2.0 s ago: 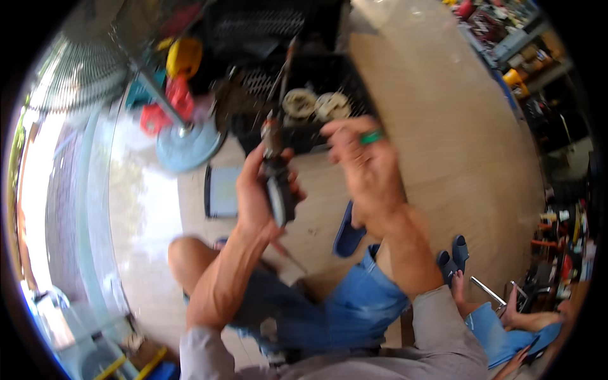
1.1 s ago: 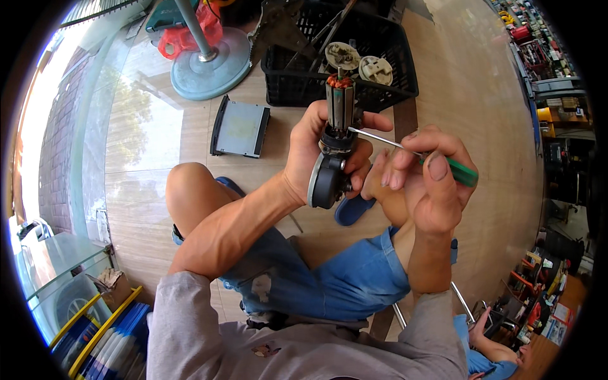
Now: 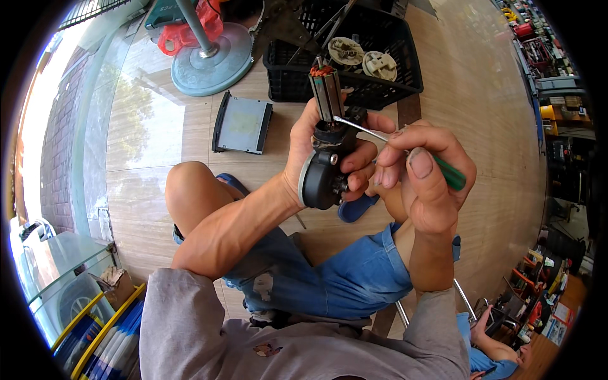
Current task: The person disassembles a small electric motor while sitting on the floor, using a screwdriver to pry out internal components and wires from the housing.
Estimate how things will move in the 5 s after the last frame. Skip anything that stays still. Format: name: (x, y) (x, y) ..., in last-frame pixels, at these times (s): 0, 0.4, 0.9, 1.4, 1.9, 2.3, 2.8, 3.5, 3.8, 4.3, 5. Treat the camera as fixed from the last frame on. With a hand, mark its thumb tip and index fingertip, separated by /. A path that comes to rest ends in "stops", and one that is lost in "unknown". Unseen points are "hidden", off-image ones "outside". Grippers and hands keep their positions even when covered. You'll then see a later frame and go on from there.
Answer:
black geared motor with exposed rotor: (330, 139) (330, 138) (331, 138) (329, 139) (331, 137) (329, 135) (341, 138) (355, 151) (354, 147) (354, 142) (357, 139)
green-handled screwdriver: (407, 150) (405, 146) (408, 146) (405, 144) (402, 138) (422, 132) (475, 135) (433, 146) (434, 144) (437, 139) (437, 135)
left hand: (321, 88)/(391, 124) (321, 91)/(389, 121) (321, 92)/(389, 122) (318, 91)/(387, 120) (322, 94)/(386, 121) (321, 94)/(381, 118) (333, 102)/(373, 121) (347, 111)/(361, 133) (343, 103)/(363, 120) (337, 91)/(362, 114) (338, 92)/(363, 112)
right hand: (425, 160)/(392, 139) (422, 156)/(393, 136) (426, 158)/(398, 137) (420, 154)/(394, 136) (415, 150)/(393, 133) (432, 140)/(412, 120) (479, 100)/(441, 108) (389, 136)/(386, 105) (390, 133)/(389, 103) (393, 126)/(396, 103) (393, 115)/(397, 107)

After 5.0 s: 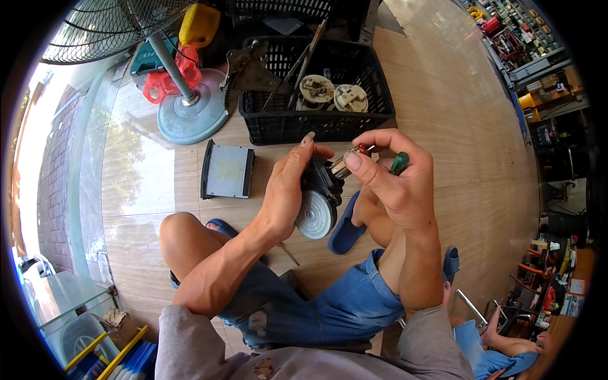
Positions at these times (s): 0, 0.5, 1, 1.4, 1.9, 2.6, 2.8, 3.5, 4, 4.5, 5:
black geared motor with exposed rotor: (324, 182) (325, 180) (327, 176) (320, 169) (322, 161) (329, 158) (330, 160) (330, 163) (329, 163) (317, 144) (314, 146)
green-handled screwdriver: (398, 166) (402, 162) (403, 159) (393, 153) (390, 145) (408, 150) (408, 151) (402, 155) (404, 156) (399, 157) (364, 168)
left hand: (303, 140)/(330, 154) (311, 147)/(328, 151) (315, 151)/(329, 146) (304, 140)/(324, 139) (318, 158)/(321, 130) (334, 177)/(331, 153) (337, 180)/(336, 156) (341, 185)/(337, 154) (345, 184)/(340, 151) (334, 164)/(325, 130) (329, 165)/(323, 129)
right hand: (352, 156)/(358, 146) (357, 152)/(361, 143) (361, 150)/(361, 145) (354, 146)/(355, 138) (353, 132)/(358, 130) (366, 131)/(372, 132) (364, 135)/(368, 139) (351, 143)/(368, 141) (355, 138)/(369, 138) (351, 147)/(357, 133) (321, 174)/(331, 138)

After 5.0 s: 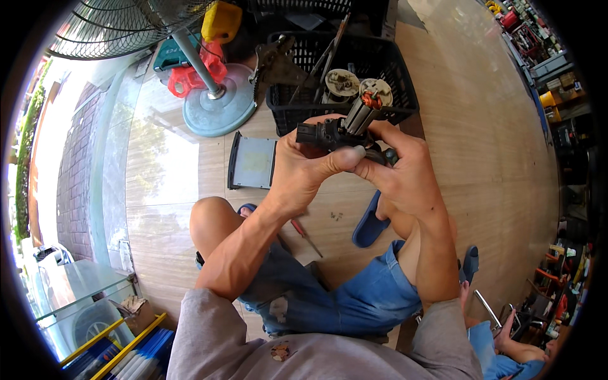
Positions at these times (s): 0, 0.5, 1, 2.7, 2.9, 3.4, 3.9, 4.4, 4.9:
black geared motor with exposed rotor: (342, 136) (362, 125) (368, 140) (368, 152) (369, 151) (377, 153) (389, 130) (340, 159) (320, 149)
green-handled screwdriver: (389, 158) (408, 148) hidden hidden hidden (419, 172) (421, 154) (382, 172) (454, 156)
left hand: (357, 153)/(350, 120) (351, 146)/(339, 112) (351, 150)/(347, 120) (350, 172)/(326, 172) (343, 172)/(324, 171) (317, 138)/(329, 125) (338, 143)/(336, 112) (370, 191)/(364, 139) (354, 168)/(354, 141)
right hand: (349, 163)/(359, 128) (363, 151)/(365, 124) (360, 151)/(361, 120) (382, 168)/(373, 131) (377, 168)/(374, 130) (374, 171)/(384, 126) (369, 155)/(379, 128) (347, 183)/(349, 159) (409, 144)/(408, 117)

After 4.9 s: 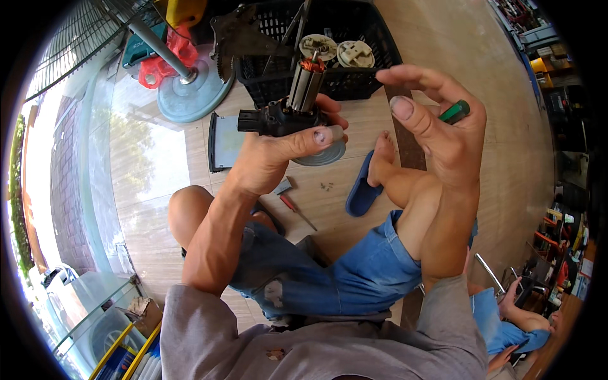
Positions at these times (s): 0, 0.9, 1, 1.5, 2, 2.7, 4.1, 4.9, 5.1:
black geared motor with exposed rotor: (291, 118) (333, 151) (333, 151) (332, 151) (334, 150) (333, 147) (335, 141) stops
green-handled screwdriver: (451, 115) (417, 128) (417, 128) (415, 125) (413, 118) (407, 111) (421, 117) (417, 115) (415, 115)
left hand: (332, 136)/(331, 105) (353, 183)/(368, 160) (356, 184)/(366, 159) (353, 182)/(369, 154) (361, 183)/(370, 154) (362, 174)/(369, 153) (364, 162)/(359, 145) (369, 166)/(363, 146) (376, 167)/(364, 147)
right hand: (395, 102)/(392, 72) (361, 132)/(348, 93) (359, 131)/(347, 94) (355, 131)/(349, 92) (349, 132)/(354, 95) (349, 121)/(358, 94) (373, 123)/(361, 81) (365, 125)/(363, 100) (361, 120)/(362, 98)

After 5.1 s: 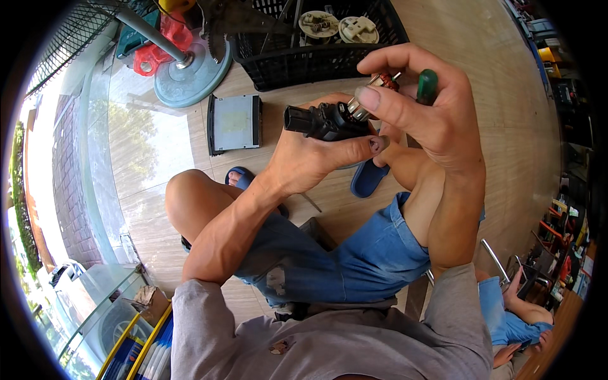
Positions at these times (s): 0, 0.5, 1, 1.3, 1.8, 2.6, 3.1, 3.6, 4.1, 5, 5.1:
green-handled screwdriver: (427, 89) (419, 87) (445, 98) (444, 98) (443, 95) (439, 91) (434, 89) (430, 88) (426, 87) (439, 85) (439, 85)
right hand: (365, 93)/(366, 70) (357, 84)/(367, 79) (394, 98)/(373, 51) (392, 100)/(374, 50) (388, 98)/(373, 51) (381, 100)/(371, 56) (376, 97)/(370, 60) (375, 93)/(371, 67) (371, 87)/(369, 69) (386, 88)/(372, 62) (385, 88)/(372, 61)

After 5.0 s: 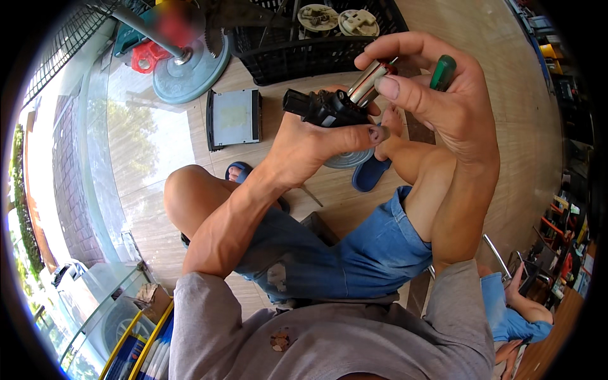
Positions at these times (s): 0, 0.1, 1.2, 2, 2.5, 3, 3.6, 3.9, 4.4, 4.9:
green-handled screwdriver: (441, 76) (441, 76) (435, 72) (430, 71) (425, 69) (436, 66) (435, 68) (433, 66) (429, 66) (425, 66)
left hand: (379, 135)/(372, 113) (376, 135)/(369, 112) (387, 138)/(380, 117) (386, 136)/(381, 128) (386, 137)/(380, 124) (381, 133)/(377, 110) (379, 132)/(376, 110) (379, 128)/(377, 117) stops
right hand: (386, 78)/(371, 52) (385, 78)/(371, 51) (379, 78)/(370, 53) (370, 68)/(371, 57) (366, 66)/(371, 64) (385, 58)/(373, 44) (377, 67)/(369, 45) (378, 65)/(371, 47) (374, 65)/(369, 50) (370, 62)/(369, 59)

